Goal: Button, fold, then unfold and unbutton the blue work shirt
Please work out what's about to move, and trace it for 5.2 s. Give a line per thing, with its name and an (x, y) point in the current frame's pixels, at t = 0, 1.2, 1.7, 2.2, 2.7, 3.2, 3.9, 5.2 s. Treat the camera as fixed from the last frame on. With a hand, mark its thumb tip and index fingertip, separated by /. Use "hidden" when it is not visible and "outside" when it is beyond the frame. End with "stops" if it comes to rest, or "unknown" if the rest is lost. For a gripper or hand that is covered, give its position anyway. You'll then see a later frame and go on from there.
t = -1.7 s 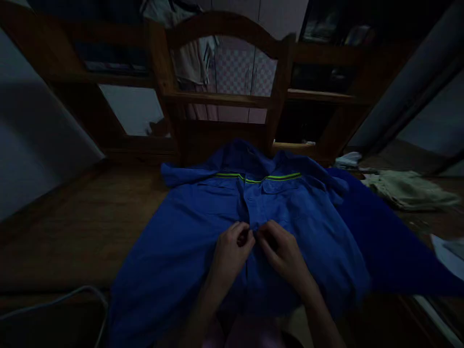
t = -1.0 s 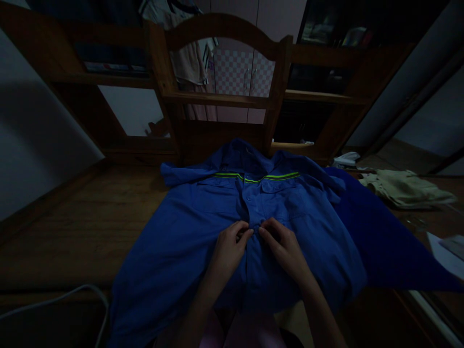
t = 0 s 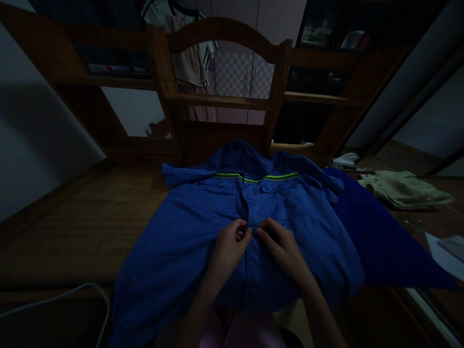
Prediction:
left hand: (251, 229)/(250, 232) (159, 231)/(160, 214) (172, 196)/(151, 168) (237, 247)/(242, 236) (247, 239)/(251, 235) (245, 235)/(249, 237) (244, 235)/(247, 232) (244, 232)/(238, 235)
right hand: (260, 230)/(260, 236) (337, 221)/(338, 222) (323, 173)/(324, 170) (285, 228)/(277, 224) (265, 247)/(254, 241) (267, 244)/(260, 233) (258, 240)/(253, 238) (251, 233)/(250, 234)

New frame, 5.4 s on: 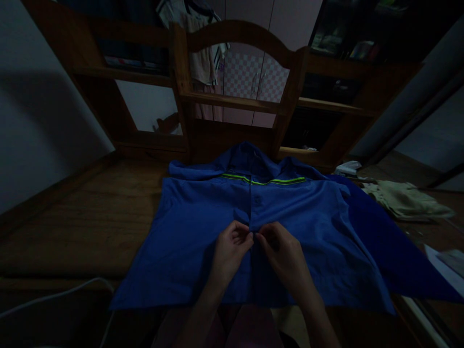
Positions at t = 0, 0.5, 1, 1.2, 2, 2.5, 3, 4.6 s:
left hand: (255, 234)/(249, 232) (254, 239)/(255, 231) (259, 241)/(255, 232) (257, 239)/(257, 237) (255, 240)/(258, 240) (256, 241)/(259, 239) (257, 237)/(258, 236) (251, 322)/(248, 302)
right hand: (263, 235)/(261, 236) (268, 243)/(257, 242) (262, 237)/(263, 244) (263, 235)/(264, 242) (265, 235)/(267, 244) (265, 231)/(263, 236) (267, 244)/(260, 234) (271, 313)/(266, 305)

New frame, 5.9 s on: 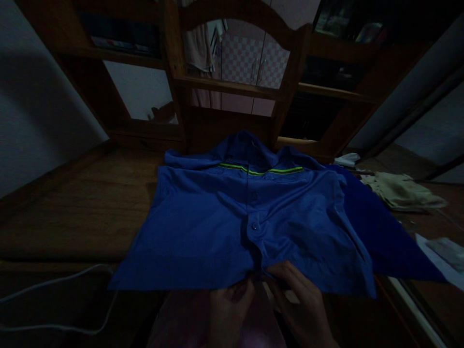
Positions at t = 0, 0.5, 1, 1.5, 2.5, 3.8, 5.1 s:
left hand: (256, 279)/(254, 277) (252, 279)/(250, 276) (252, 283)/(250, 276) (257, 281)/(260, 289) (251, 272)/(246, 263) (254, 280)/(255, 275) (257, 276)/(252, 266)
right hand: (271, 282)/(265, 277) (275, 286)/(266, 276) (264, 276)/(264, 279) (265, 278)/(263, 281) (266, 282)/(264, 280) (266, 279)/(262, 281) (267, 272)/(270, 285)

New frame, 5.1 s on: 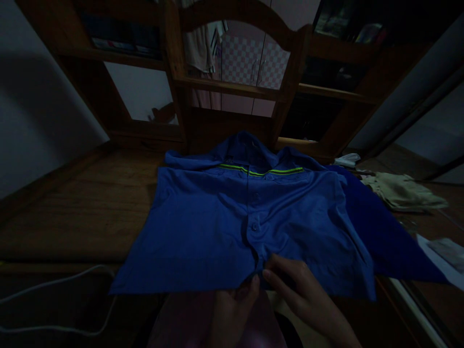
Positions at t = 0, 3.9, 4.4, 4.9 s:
blue work shirt with neon stripe: (248, 218) hidden (220, 254) (220, 205)

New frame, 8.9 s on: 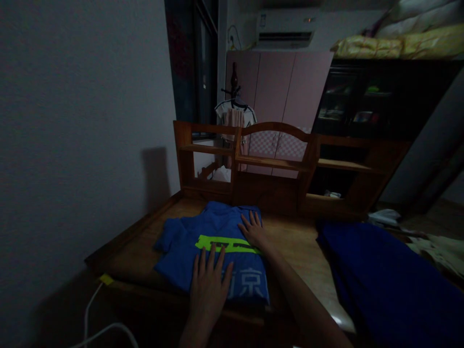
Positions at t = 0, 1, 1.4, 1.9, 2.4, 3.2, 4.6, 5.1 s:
blue work shirt with neon stripe: (216, 251) (220, 252) (222, 249) (229, 257) (236, 261) (233, 277) (395, 200) (450, 302)
left hand: (231, 263)/(227, 244) (168, 268)/(151, 266) (193, 260)/(179, 253) (205, 285)/(198, 277) (215, 298)/(198, 285) (197, 339)/(187, 314) unknown
right hand: (240, 225)/(244, 215) (258, 307)/(250, 277) (273, 278)/(266, 269) (290, 286)/(282, 270) (303, 292)/(298, 279) (307, 301)/(302, 290) outside unknown

